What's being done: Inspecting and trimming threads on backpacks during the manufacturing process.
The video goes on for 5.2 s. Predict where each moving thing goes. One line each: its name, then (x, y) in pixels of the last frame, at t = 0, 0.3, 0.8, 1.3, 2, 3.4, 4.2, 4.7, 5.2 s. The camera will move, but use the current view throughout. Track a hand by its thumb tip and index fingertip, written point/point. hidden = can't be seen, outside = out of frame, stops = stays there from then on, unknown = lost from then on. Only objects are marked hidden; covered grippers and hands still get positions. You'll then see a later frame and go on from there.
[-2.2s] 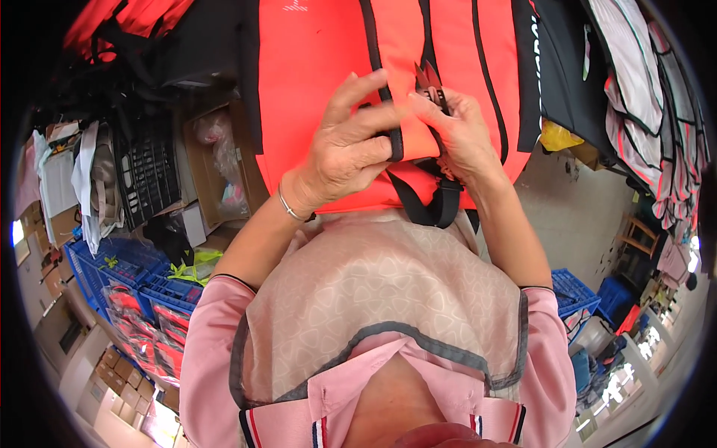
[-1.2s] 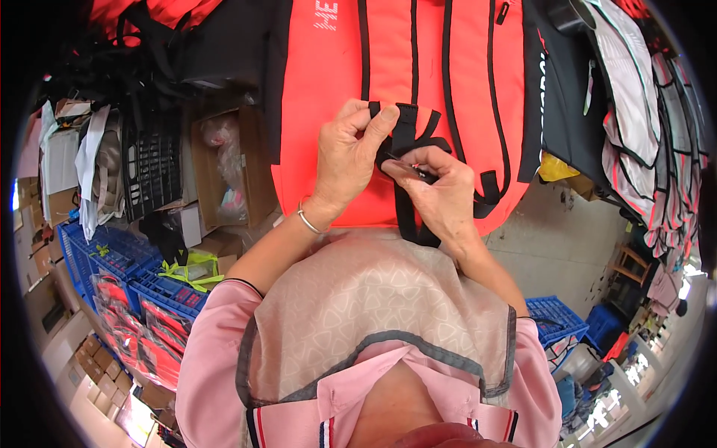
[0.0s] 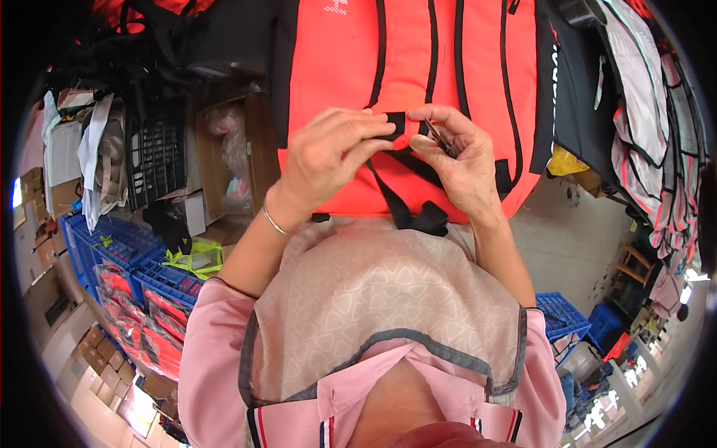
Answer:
neon red and black backpack: (412, 67) (412, 72) (412, 64) (409, 64) (403, 75) (402, 77) (402, 81) (404, 82) (417, 77)
thread snips with orange cord: (440, 139) (445, 141) (437, 140) (415, 162) (438, 139) (432, 138) (423, 143) (456, 165) (465, 169)
left hand: (383, 149)/(384, 129) (399, 136)/(391, 125) (412, 114)/(407, 109) (413, 108)/(403, 118) (416, 120)/(400, 129) (413, 124)/(395, 132) (413, 126)/(395, 132) (428, 128)/(412, 134) (449, 130)/(428, 140)
right hand: (413, 141)/(410, 114) (418, 145)/(415, 120) (437, 136)/(437, 110) (427, 159)/(422, 151) (451, 146)/(452, 127) (450, 143)/(448, 126) (442, 148)/(436, 130) (463, 175)/(472, 163) (463, 176)/(476, 173)

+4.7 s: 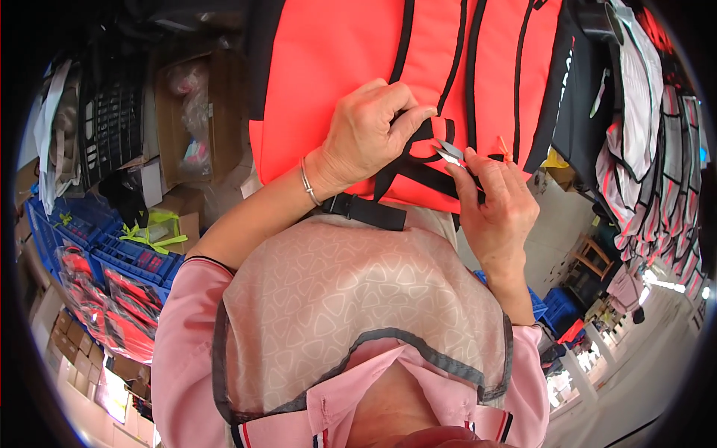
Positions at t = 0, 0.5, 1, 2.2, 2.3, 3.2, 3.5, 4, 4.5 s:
neon red and black backpack: (409, 54) (417, 50) (421, 50) (420, 59) (419, 58) (417, 60) (418, 61) (408, 75) (407, 69)
thread snips with orange cord: (454, 156) (462, 160) (475, 158) (476, 156) (481, 156) (498, 149) (519, 147) (440, 85) (429, 85)
left hand: (428, 111)/(408, 115) (451, 116)/(426, 124) (454, 101)/(430, 111) (457, 108)/(432, 116) (455, 107)/(431, 115) (453, 111)/(427, 116) (448, 136)/(427, 133) (363, 218)/(373, 199) (358, 186)/(353, 152)
right hand: (459, 167)/(472, 157) (457, 168)/(473, 167) (467, 166)/(482, 165) (471, 161)/(485, 165) (476, 163)/(489, 167) (491, 155)/(504, 155) (516, 149)/(520, 147) (421, 86)/(460, 70) (407, 82)/(434, 74)

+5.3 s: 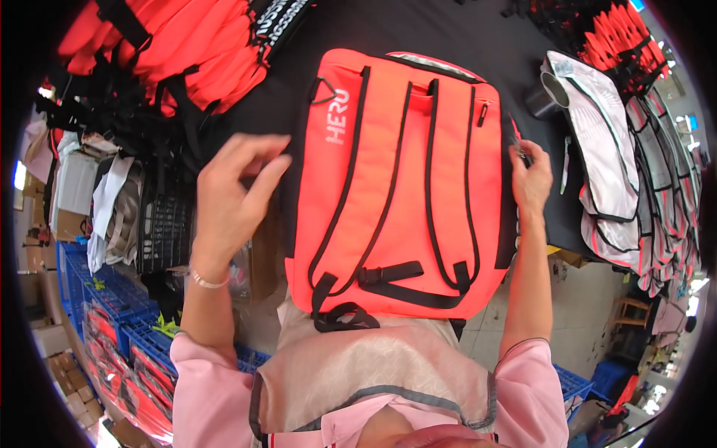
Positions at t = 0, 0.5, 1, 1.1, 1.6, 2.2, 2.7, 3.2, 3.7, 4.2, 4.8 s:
neon red and black backpack: (400, 185) (403, 184) (406, 184) (407, 184) (406, 178) (404, 177) (380, 176) (380, 170) (376, 170) (375, 163) (376, 163)
thread snips with orange cord: (520, 146) (544, 146) (542, 137) stops
green and white toothbrush: (565, 165) (565, 165) (564, 162) (560, 168) (575, 102) (570, 106) (588, 120) (511, 96) (471, 108) (438, 100) (452, 104)
left hand: (284, 171)/(282, 154) (393, 152)/(398, 107) (392, 143)/(398, 106) (391, 142)/(397, 106) (391, 146)/(396, 109) (274, 217)/(251, 176) (267, 224)/(252, 172) (450, 114)/(455, 73) (426, 174)/(429, 138) (425, 178)/(430, 141) (417, 176)/(431, 143)
right hand: (514, 148)/(523, 147) (534, 147)/(544, 141) (559, 182)/(563, 181) (558, 191)/(562, 190) (584, 108)/(587, 110) (584, 105)/(586, 108) (591, 128)/(595, 133) (532, 118)/(531, 114) (496, 117)/(494, 114) (457, 106)/(459, 104) (474, 110)/(476, 107)

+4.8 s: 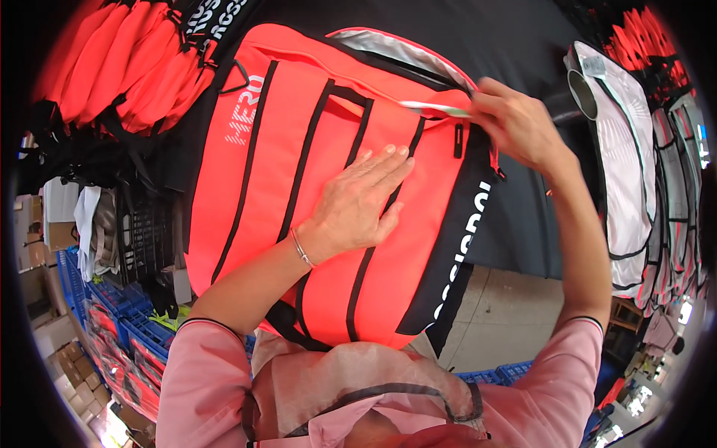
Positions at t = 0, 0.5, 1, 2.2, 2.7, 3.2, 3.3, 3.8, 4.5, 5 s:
neon red and black backpack: (338, 188) (339, 185) (339, 185) (324, 193) (317, 189) (322, 186) (321, 186) (317, 187) (327, 184) (343, 201)
green and white toothbrush: (445, 109) (411, 97) (414, 100) (363, 84) (352, 83) (380, 90) (352, 82) (304, 69) (453, 101) (482, 110)
left hand: (393, 202)/(413, 161) (391, 203)/(411, 162) (391, 204)/(411, 162) (308, 143)/(303, 106) stops
right hand: (476, 116)/(479, 113) (449, 106)/(453, 103) (456, 109)/(458, 105) (401, 86)/(401, 83) (383, 83)/(385, 78) (420, 99)/(420, 92) (393, 87)/(393, 81) (349, 71)/(351, 67) (473, 104)/(475, 101) (512, 132)/(514, 124)

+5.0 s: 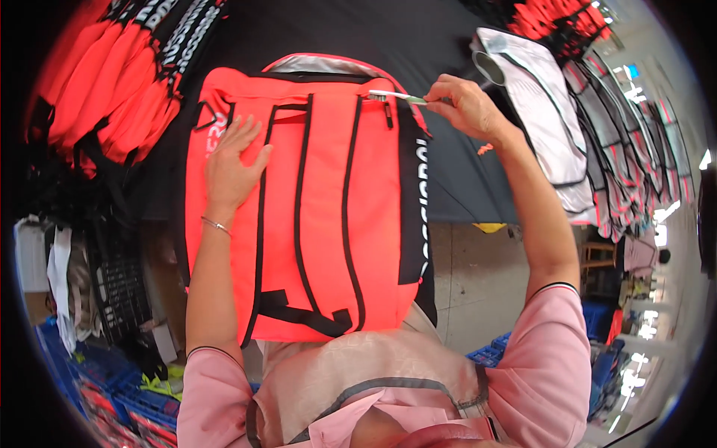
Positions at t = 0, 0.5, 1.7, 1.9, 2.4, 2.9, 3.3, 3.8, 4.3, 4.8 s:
neon red and black backpack: (308, 199) (311, 203) (294, 227) (307, 200) (294, 233) (309, 203) (341, 29) (337, 77) (317, 173) (314, 200)
green and white toothbrush: (407, 97) (510, 141) (507, 157) stops
left hand: (267, 149)/(258, 124) (265, 146)/(253, 123) (200, 254)/(174, 233) (249, 293)/(209, 267) (189, 283)/(202, 269) (205, 306)/(182, 264) (40, 174)/(84, 126) (62, 166)/(119, 140) (288, 229)/(265, 196) (273, 284)/(252, 257)
right hand: (434, 108)/(435, 102) (515, 158)/(515, 155) (389, 155)/(379, 140) (388, 150)/(378, 139) (384, 144)/(389, 121) (525, 106)/(538, 73) (665, 94)/(645, 71) (564, 46)/(548, 41) (411, 143)/(429, 116) (421, 140)/(435, 114)

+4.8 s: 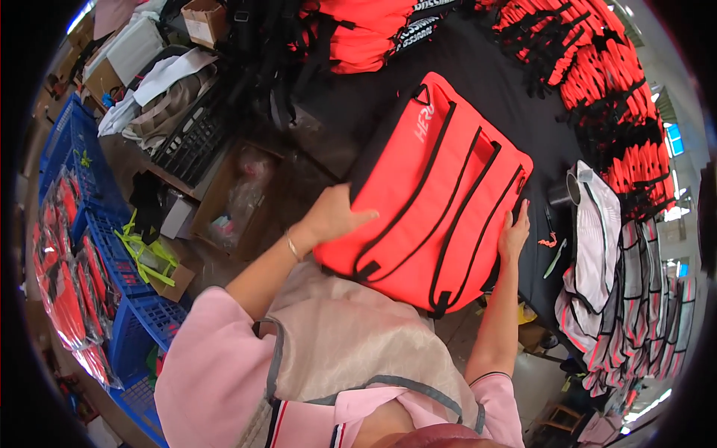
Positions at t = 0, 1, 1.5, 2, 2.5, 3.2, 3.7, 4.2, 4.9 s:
neon red and black backpack: (428, 196) (445, 160) (514, 91) hidden hidden hidden outside outside outside
left hand: (377, 218)/(370, 194) (370, 135)/(356, 103) (528, 32)/(535, 8) unknown
right hand: (508, 211)/(526, 199) (508, 195)/(537, 188) (549, 166)/(565, 165) (643, 28)/(647, 35) unknown

